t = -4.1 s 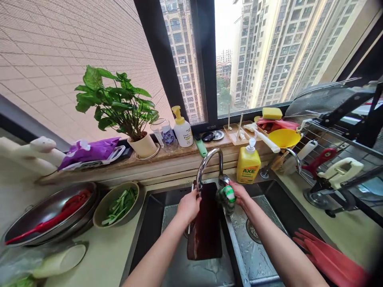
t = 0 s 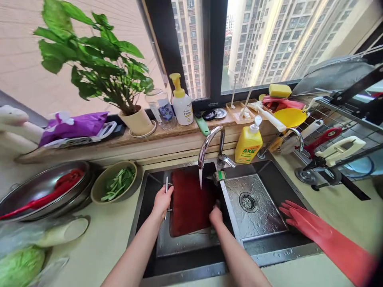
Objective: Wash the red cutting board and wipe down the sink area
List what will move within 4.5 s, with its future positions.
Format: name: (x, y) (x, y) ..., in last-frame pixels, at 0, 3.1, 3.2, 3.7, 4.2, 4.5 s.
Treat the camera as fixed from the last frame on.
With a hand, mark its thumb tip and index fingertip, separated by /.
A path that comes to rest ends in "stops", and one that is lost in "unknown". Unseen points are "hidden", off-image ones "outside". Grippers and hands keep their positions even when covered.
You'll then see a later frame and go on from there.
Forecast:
dark red cutting board: (191, 201) (201, 200) (199, 199) (202, 198) (195, 211) (194, 215)
green and white striped cloth: hidden (202, 196) (204, 198) (222, 219) (227, 209) (227, 209)
left hand: (176, 184)/(175, 188) (195, 193)/(190, 201) (194, 192)/(189, 200) (185, 194)/(183, 202) (177, 216)/(176, 220) (183, 222)/(183, 221)
right hand: (214, 214)/(213, 208) (192, 181)/(189, 180) unknown

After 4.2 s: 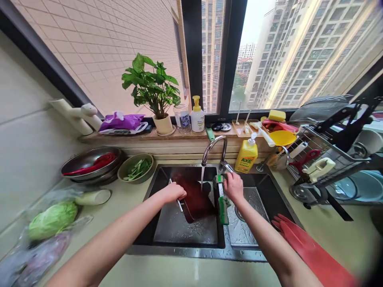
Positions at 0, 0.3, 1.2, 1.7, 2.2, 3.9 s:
dark red cutting board: (194, 199) (192, 201) (195, 194) (203, 205) (200, 218) hidden
left hand: (179, 200)/(178, 202) (184, 204)/(184, 203) (174, 182)/(156, 181) (162, 195)/(155, 194) (162, 209)/(159, 205) unknown
right hand: (225, 181)/(226, 175) (221, 179)/(226, 169) (253, 197)/(242, 188) (262, 188)/(254, 183) (244, 220)/(241, 218) (234, 228)/(237, 225)

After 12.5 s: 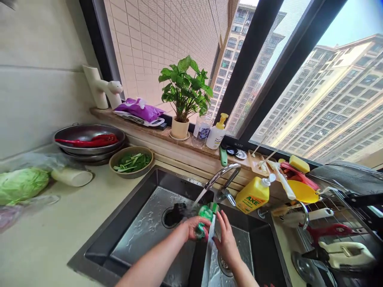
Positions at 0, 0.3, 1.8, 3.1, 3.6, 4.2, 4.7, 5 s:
green and white striped cloth: (204, 221) (237, 253) (263, 283) hidden hidden outside outside outside
left hand: (215, 226)/(205, 226) (245, 273)/(243, 268) (260, 274)/(258, 272) unknown
right hand: (218, 237)/(216, 214) (243, 251)/(233, 237) outside unknown

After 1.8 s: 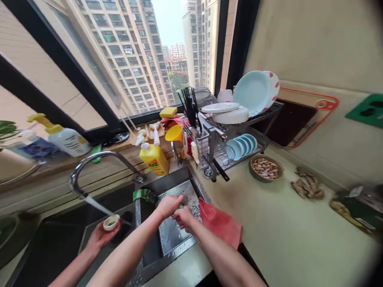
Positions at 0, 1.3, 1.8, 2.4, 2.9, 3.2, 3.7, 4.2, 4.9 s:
green and white striped cloth: (180, 208) outside outside (312, 224) (276, 204) (264, 183) (273, 243) (214, 205) (210, 200)
red rubber glove: (220, 223) (220, 223) (220, 223) (220, 223) (223, 228) (225, 231) (222, 231) (198, 254) (187, 275)
round bowl of garlic cloves: (266, 168) (266, 168) (266, 168) (264, 168) (278, 165) (287, 162) stops
left hand: (178, 205)/(181, 204) outside outside (264, 169)/(257, 170) unknown

